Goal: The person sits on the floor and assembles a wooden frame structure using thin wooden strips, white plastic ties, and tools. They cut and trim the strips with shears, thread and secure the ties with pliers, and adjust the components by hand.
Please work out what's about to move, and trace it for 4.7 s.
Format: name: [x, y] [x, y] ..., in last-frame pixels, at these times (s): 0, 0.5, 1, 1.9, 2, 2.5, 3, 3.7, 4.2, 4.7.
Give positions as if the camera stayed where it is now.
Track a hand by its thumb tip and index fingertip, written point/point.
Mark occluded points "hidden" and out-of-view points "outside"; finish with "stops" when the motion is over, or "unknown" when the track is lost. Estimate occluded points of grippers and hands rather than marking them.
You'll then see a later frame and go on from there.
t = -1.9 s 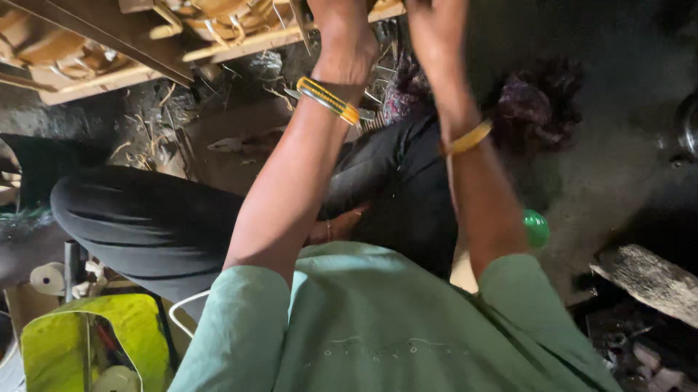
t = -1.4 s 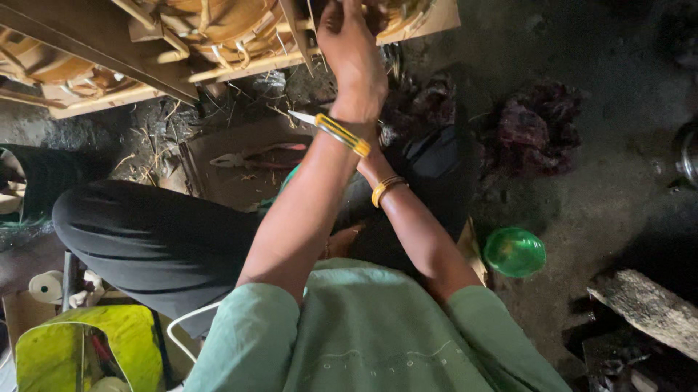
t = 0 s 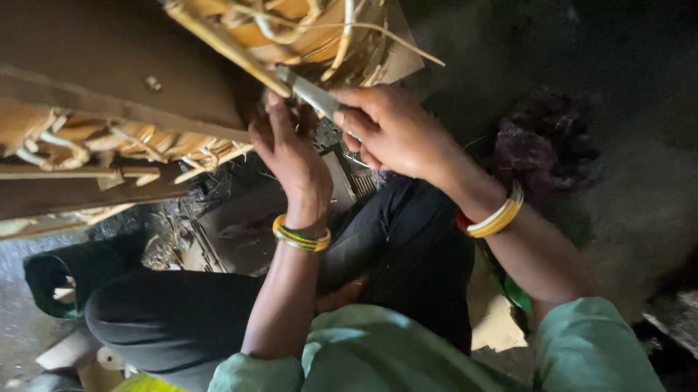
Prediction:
steel knife: [314, 96] [370, 85] [385, 66] [400, 47] [399, 46] [383, 60] [388, 168] hidden hidden hidden
left hand: [273, 100]/[270, 92] [297, 68]/[297, 77] [297, 51]/[309, 61] [301, 47]/[309, 43] [305, 46]/[312, 35] [295, 30]/[306, 36] [289, 38]/[301, 33] [310, 97]/[286, 76] [321, 118]/[297, 95] unknown
right hand: [337, 120]/[316, 102] [349, 70]/[340, 75] [342, 53]/[336, 59] [352, 36]/[360, 45] [350, 39]/[353, 41] [347, 56]/[332, 52] [405, 191]/[390, 167] [314, 101]/[306, 55] [327, 105]/[317, 73] unknown

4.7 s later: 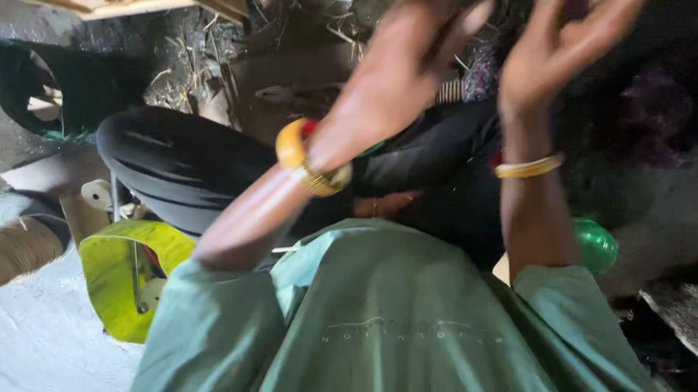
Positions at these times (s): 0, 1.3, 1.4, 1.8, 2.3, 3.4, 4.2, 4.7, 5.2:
red-handled pliers: [294, 95] [473, 161] [492, 26] [445, 69] [474, 138] [385, 121] [406, 118] stops

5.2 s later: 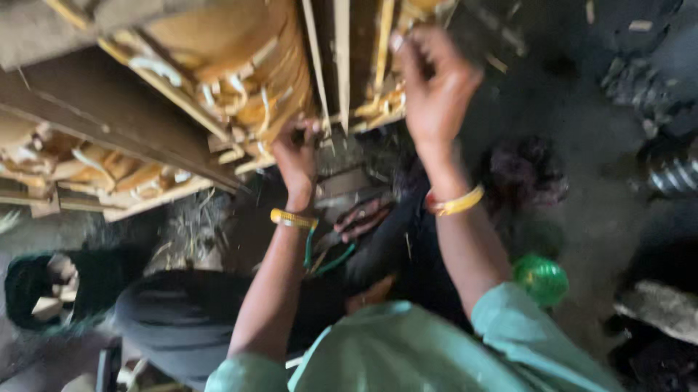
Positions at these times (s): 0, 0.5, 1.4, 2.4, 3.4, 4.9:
red-handled pliers: [360, 219] [339, 235] [361, 211] [359, 144] [340, 214] [340, 214]
left hand: [315, 122]/[313, 122] [321, 120]/[321, 116] [314, 120]/[318, 115] [315, 130]/[317, 122] [314, 131]/[313, 121] [380, 49]/outside
right hand: [404, 51]/[410, 55] [350, 237]/[344, 213] [345, 213]/[346, 202] [356, 161]/[369, 140] [356, 161]/[355, 151] [437, 41]/[420, 15]

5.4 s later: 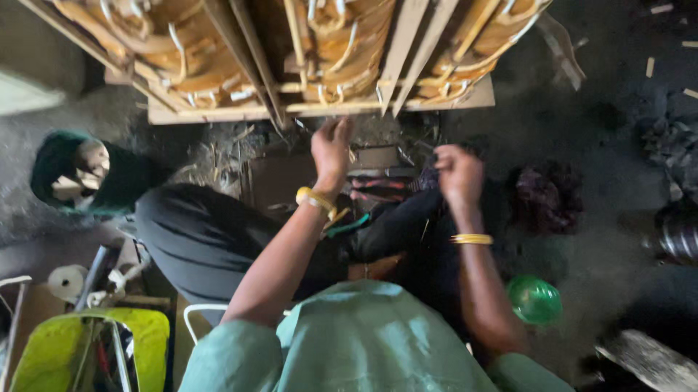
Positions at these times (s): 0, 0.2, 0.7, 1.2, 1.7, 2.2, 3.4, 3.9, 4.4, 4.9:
steel knife: [382, 172] [382, 172] [382, 172] [382, 172] [382, 172] [382, 172] [382, 172] [382, 172] [387, 154] [386, 165]
thin coil lead wire: hidden hidden hidden hidden hidden hidden [366, 120] [359, 128] [367, 111] [349, 122]
left hand: [344, 116]/[348, 114] [349, 117]/[344, 111] [321, 115]/[327, 115] [307, 110]/[313, 109] [321, 122]/[315, 116] [305, 133]/[302, 125] [328, 136]/[332, 111] [355, 145]/[359, 128] [365, 129]/[370, 107] [332, 157]/[345, 133]
right hand: [444, 150]/[438, 143] [385, 164]/[381, 153] [347, 113]/[344, 102] [329, 109]/[329, 101] [357, 111]/[352, 101] [343, 108]/[332, 105] [375, 130]/[367, 133] [359, 196]/[355, 198] [384, 177]/[377, 167] [391, 179]/[392, 169]

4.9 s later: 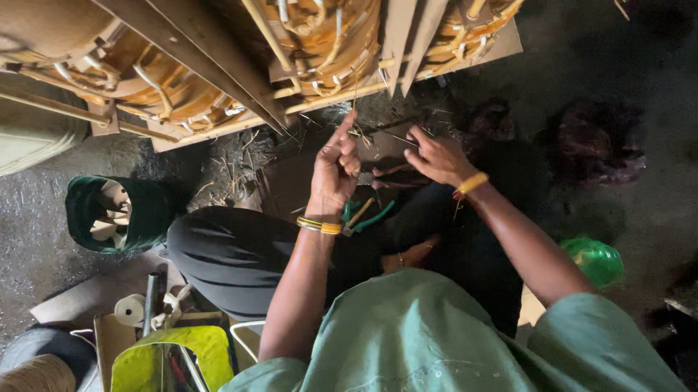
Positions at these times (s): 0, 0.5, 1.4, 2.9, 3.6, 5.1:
steel knife: [404, 139] [363, 125] [345, 165] [398, 151] stops
green-handled wire cutters: [365, 218] [365, 218] [365, 218] [408, 227] [385, 228] [379, 208]
long white sleeving tube: [238, 324] [238, 324] [238, 324] [301, 282] [331, 278] [322, 282]
thin coil lead wire: [354, 103] [356, 111] [352, 135] [341, 141] [341, 141] [356, 138]
left hand: [344, 145]/[352, 115] [352, 138]/[358, 121] [347, 176]/[352, 180] [322, 220]/[322, 194] [345, 242]/[355, 196] [341, 140]/[345, 137]
right hand: [411, 152]/[411, 140] [378, 125]/[380, 122] [373, 177]/[366, 163] [397, 235]/[387, 224] [375, 243]/[362, 223] [378, 194]/[376, 183]

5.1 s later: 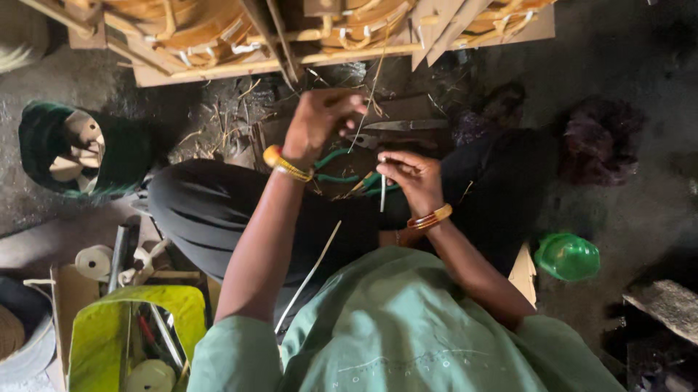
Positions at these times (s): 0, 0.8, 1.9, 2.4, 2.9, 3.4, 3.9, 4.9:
short white sleeve piece: [383, 187] [382, 192] [377, 167] [378, 106] [379, 79] [384, 47] [389, 32] [396, 29]
thin coil lead wire: [369, 103] [383, 105] [380, 92] [380, 66] [379, 116] [398, 103] [435, 51] [437, 37]
left hand: [354, 103]/[358, 100] [386, 113]/[388, 107] [377, 140]/[383, 146] [384, 95]/[383, 102] [380, 68]/[380, 83] [397, 55]/[400, 62] [402, 15]/[407, 19] [403, 33]/[396, 24]
right hand: [383, 167]/[382, 155] [383, 171]/[379, 164] [393, 131]/[389, 128] [376, 136]/[372, 135] [380, 127]/[375, 132] [400, 123]/[397, 123] [456, 63]/[454, 65] [448, 45]/[446, 44]

